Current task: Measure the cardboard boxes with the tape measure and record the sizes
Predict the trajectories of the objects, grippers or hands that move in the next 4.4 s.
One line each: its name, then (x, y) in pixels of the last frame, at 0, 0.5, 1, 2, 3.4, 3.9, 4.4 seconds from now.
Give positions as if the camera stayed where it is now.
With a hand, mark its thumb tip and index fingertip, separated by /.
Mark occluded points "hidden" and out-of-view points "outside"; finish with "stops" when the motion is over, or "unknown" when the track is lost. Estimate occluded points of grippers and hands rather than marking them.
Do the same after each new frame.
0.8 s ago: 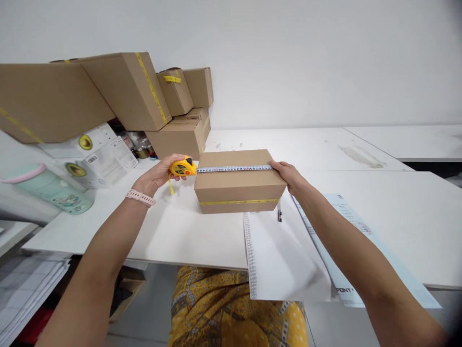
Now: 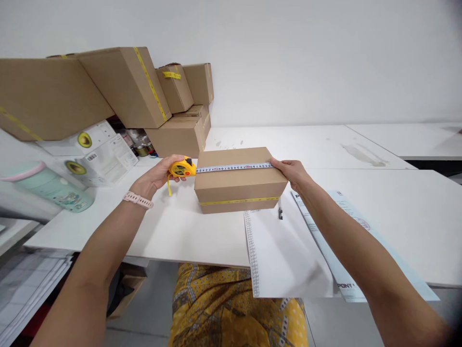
yellow tape measure: (182, 169) (186, 203) (256, 218) (264, 222) (242, 249) (249, 253) (254, 250)
cardboard box with yellow tape stripe: (240, 179) (240, 179) (240, 179) (240, 179) (234, 167) stops
left hand: (185, 158)/(192, 162) (194, 205)/(210, 192) (259, 198)/(262, 206) (271, 201)/(269, 206) (250, 248)/(248, 230) (258, 249)/(255, 235) (266, 249)/(258, 234)
right hand: (267, 159)/(274, 167) (273, 129)/(278, 141) (230, 142)/(237, 149) (234, 145)/(245, 153) (263, 140)/(252, 139) (254, 149)/(237, 139) (252, 147)/(238, 139)

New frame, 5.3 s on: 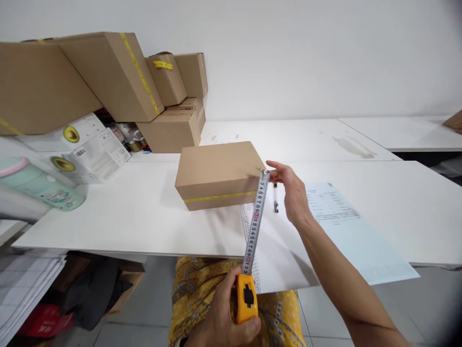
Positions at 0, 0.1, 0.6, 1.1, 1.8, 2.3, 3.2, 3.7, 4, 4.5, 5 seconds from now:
yellow tape measure: (247, 297) (247, 303) (236, 273) (218, 164) (230, 145) stops
black and clear pen: (276, 197) (276, 197) (276, 197) (276, 192) (298, 183) (287, 181) (277, 184) (281, 184) stops
right hand: (278, 172)/(261, 167) (280, 177)/(265, 174) (271, 224)/(266, 224) (270, 187)/(275, 180) (289, 176)/(287, 166) (274, 174)/(268, 186) (259, 189)/(265, 193) (259, 189)/(268, 195) stops

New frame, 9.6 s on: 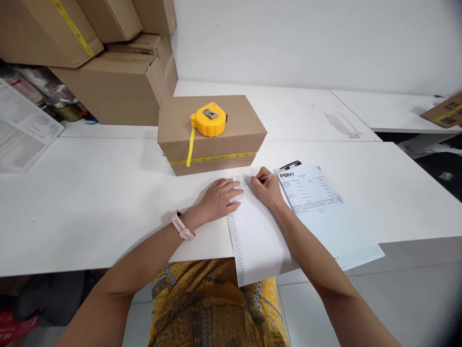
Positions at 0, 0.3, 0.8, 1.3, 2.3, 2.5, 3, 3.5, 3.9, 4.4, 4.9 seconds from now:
yellow tape measure: (210, 119) (210, 119) (210, 119) (209, 119) (155, 112) (135, 115) (134, 119) (135, 118) (203, 212) (224, 167) (225, 168)
black and clear pen: (277, 172) (280, 172) (266, 186) (256, 188) stops
left hand: (238, 202)/(242, 194) (238, 202)/(242, 194) (237, 198)/(242, 193) (225, 132)/(209, 104) (147, 92)/(156, 101) (125, 95)/(137, 103) (125, 101)/(138, 105) (126, 99)/(137, 103) (202, 232)/(218, 209) (226, 147)/(228, 153) (232, 149)/(233, 158)
right hand: (252, 178)/(259, 183) (255, 175)/(262, 180) (274, 175)/(261, 167) (271, 172)/(263, 165) (272, 89)/(277, 109) (263, 94)/(266, 111) (250, 106)/(256, 115) (247, 107)/(258, 116) (241, 70)/(249, 95) (233, 98)/(231, 102) (226, 110)/(213, 92)

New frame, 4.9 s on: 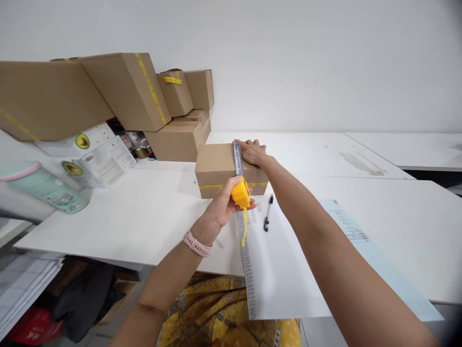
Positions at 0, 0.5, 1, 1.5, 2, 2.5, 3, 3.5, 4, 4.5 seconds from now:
yellow tape measure: (241, 194) (246, 194) (200, 200) (184, 170) (235, 232) (239, 236) (244, 237) (244, 238) (237, 259) (245, 299)
left hand: (243, 176)/(245, 183) (249, 175)/(250, 183) (209, 196)/(199, 187) (185, 161)/(188, 162) (242, 234)/(241, 219) (247, 239)/(244, 222) (251, 240)/(248, 222) (252, 241)/(247, 223) (245, 278)/(241, 235) (254, 331)/(250, 274)
right hand: (244, 151)/(236, 140) (241, 148)/(235, 144) (280, 144)/(273, 142) (263, 140)/(269, 141) (266, 141)/(257, 134) (257, 146)/(244, 137) (258, 148)/(244, 136) (256, 150)/(244, 137) (249, 153)/(255, 143) (265, 177)/(254, 169)

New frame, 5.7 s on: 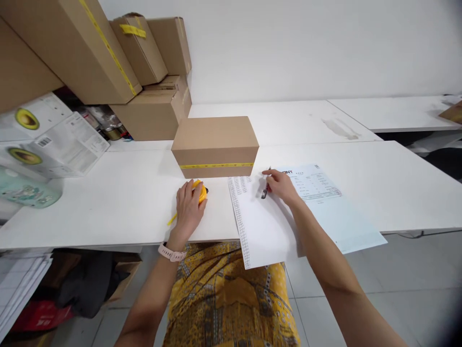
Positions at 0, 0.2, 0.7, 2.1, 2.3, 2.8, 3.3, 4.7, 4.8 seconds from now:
black and clear pen: (266, 184) (293, 182) (274, 172) stops
left hand: (204, 199)/(203, 185) (231, 208)/(232, 191) (248, 210)/(250, 193) stops
right hand: (267, 180)/(262, 176) (282, 182)/(280, 177) (252, 174)/(255, 177) (251, 176)/(259, 181) stops

